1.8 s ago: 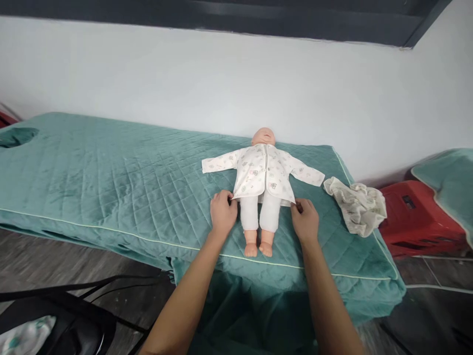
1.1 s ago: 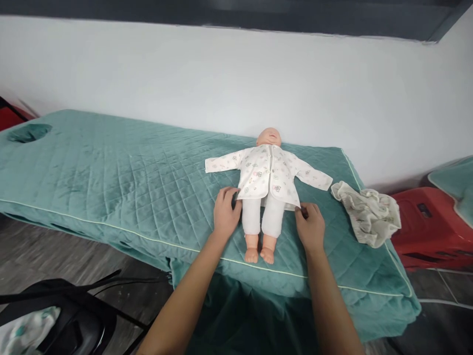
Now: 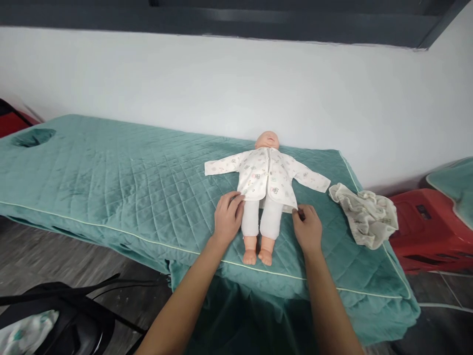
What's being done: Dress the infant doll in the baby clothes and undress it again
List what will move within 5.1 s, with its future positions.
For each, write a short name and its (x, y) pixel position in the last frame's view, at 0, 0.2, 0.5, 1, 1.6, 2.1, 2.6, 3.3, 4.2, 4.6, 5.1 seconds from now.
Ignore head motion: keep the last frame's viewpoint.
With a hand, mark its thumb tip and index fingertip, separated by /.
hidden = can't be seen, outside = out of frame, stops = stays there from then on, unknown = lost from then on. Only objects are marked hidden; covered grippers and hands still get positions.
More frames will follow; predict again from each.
white patterned baby shirt: (266, 177) (267, 177) (268, 177) (267, 175) (298, 182) (297, 187) stops
white patterned baby pants: (368, 216) (368, 216) (368, 216) (368, 216) (368, 216) (375, 210) (361, 229) hidden hidden hidden (232, 334)
left hand: (241, 205)/(245, 198) (243, 202)/(247, 195) (248, 194)/(249, 193) (247, 195)/(247, 196) (214, 184)/(216, 196) (231, 194)/(228, 208) (248, 225)/(241, 235) unknown
right hand: (295, 210)/(293, 210) (294, 210)/(293, 209) (296, 209)/(296, 201) (281, 198)/(280, 189) (314, 207)/(313, 212) (335, 218)/(340, 208) (350, 230)/(345, 223) unknown

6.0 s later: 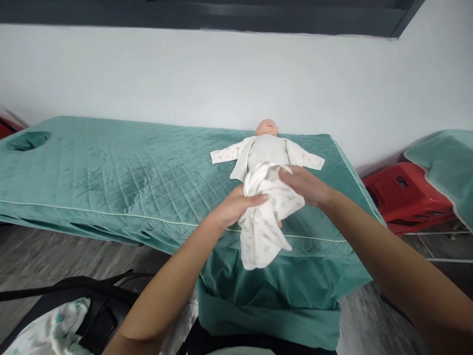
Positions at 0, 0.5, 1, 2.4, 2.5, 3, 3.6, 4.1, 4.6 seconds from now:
white patterned baby pants: (265, 212) (278, 213) (274, 210) (268, 231) (269, 230) (271, 217) (269, 194) (261, 199) (265, 198)
left hand: (270, 197)/(274, 194) (276, 215)/(279, 204) (270, 181)/(277, 180) (286, 214)/(279, 212) (286, 215)/(280, 213) (286, 207)/(289, 198) (281, 178)/(280, 173) (270, 179)/(266, 182) (267, 183)/(268, 179)
right hand: (272, 176)/(265, 185) (284, 171)/(272, 169) (277, 182)/(270, 175) unknown

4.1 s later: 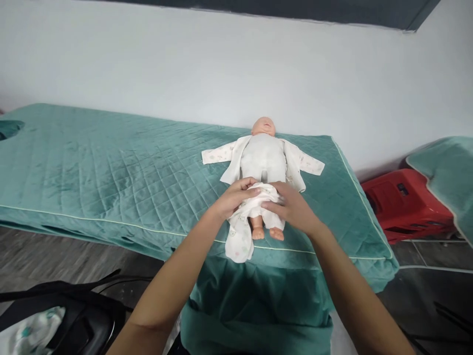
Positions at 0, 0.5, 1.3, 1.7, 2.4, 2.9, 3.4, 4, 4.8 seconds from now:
white patterned baby pants: (253, 211) (258, 208) (259, 206) (259, 205) (259, 208) (262, 215) (254, 223) (253, 223) (257, 215)
left hand: (264, 190)/(260, 191) (260, 194)/(262, 187) (257, 195)/(256, 183) (258, 191)/(259, 185) (259, 192)/(260, 187) (266, 225)/(267, 218) (250, 243)/(246, 237) (245, 243)/(243, 235) (241, 209)/(240, 210)
right hand: (264, 202)/(263, 192) (264, 188)/(258, 182) (254, 189)/(251, 182) (258, 193)/(253, 186) (254, 205)/(250, 196) (260, 204)/(258, 206) (263, 216)/(259, 213) (258, 221)/(260, 219) (261, 222)/(255, 211)

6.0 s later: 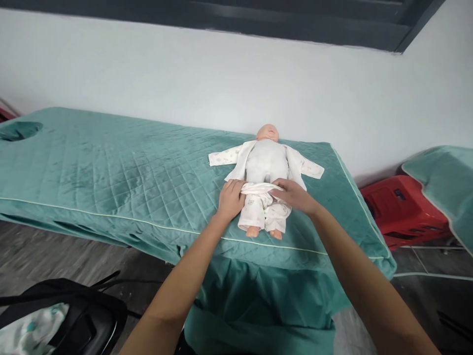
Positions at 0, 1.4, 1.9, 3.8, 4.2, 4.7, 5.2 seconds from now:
left hand: (244, 191)/(248, 186) (225, 169)/(226, 168) (235, 171)/(233, 173) (220, 171)/(225, 166) (244, 192)/(248, 185) (253, 193)/(257, 189) (255, 189)/(262, 184)

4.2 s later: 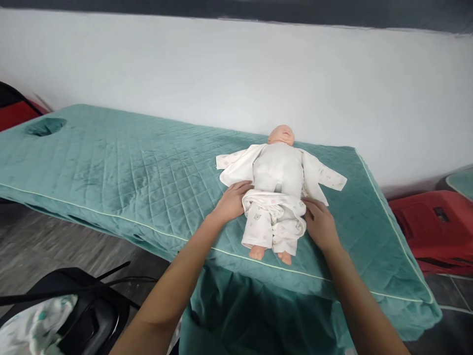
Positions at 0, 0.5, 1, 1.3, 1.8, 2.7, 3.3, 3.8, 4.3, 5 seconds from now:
infant doll: (278, 177) (279, 176) (281, 173) (283, 170) (286, 163) stops
white patterned baby shirt: (313, 177) (313, 177) (313, 177) (313, 177) (313, 177) (324, 176) (324, 161) stops
white patterned baby pants: (273, 220) (275, 220) (280, 214) (280, 210) (278, 215) (278, 215) (277, 215) (277, 221) (274, 218) (277, 208)
left hand: (252, 201)/(256, 193) (261, 203)/(267, 198) (264, 198)/(272, 192) (264, 193)/(269, 190) (256, 200)/(262, 199) (239, 187)/(248, 188) (253, 186)/(255, 185) (260, 204)/(259, 202) (257, 188)/(252, 190) (255, 184)/(250, 187)
right hand: (303, 208)/(297, 204) (295, 211)/(289, 210) (301, 207)/(295, 202) (301, 204)/(296, 199) (301, 210)/(298, 211) (342, 184)/(344, 185) (302, 190)/(303, 193) (296, 204)/(296, 209) (291, 216)/(289, 214) (293, 180)/(295, 187)

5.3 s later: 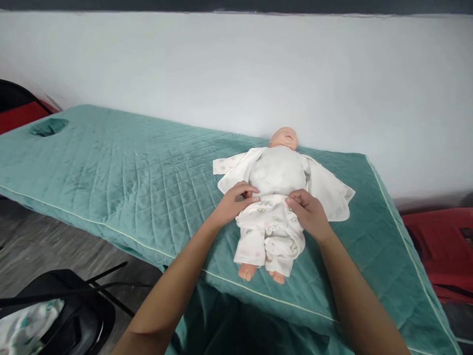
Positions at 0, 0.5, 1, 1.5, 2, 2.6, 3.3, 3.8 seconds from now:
left hand: (260, 199)/(259, 196) (260, 185)/(258, 187) (255, 182)/(252, 184) (257, 183)/(255, 186) (256, 183)/(254, 186) (256, 182)/(250, 191) stops
right hand: (285, 199)/(289, 206) (285, 203)/(287, 205) (307, 195)/(308, 193) (303, 190)/(306, 191) (305, 193)/(306, 199) (300, 201)/(305, 216) (299, 213)/(301, 211) (296, 217)/(298, 213)

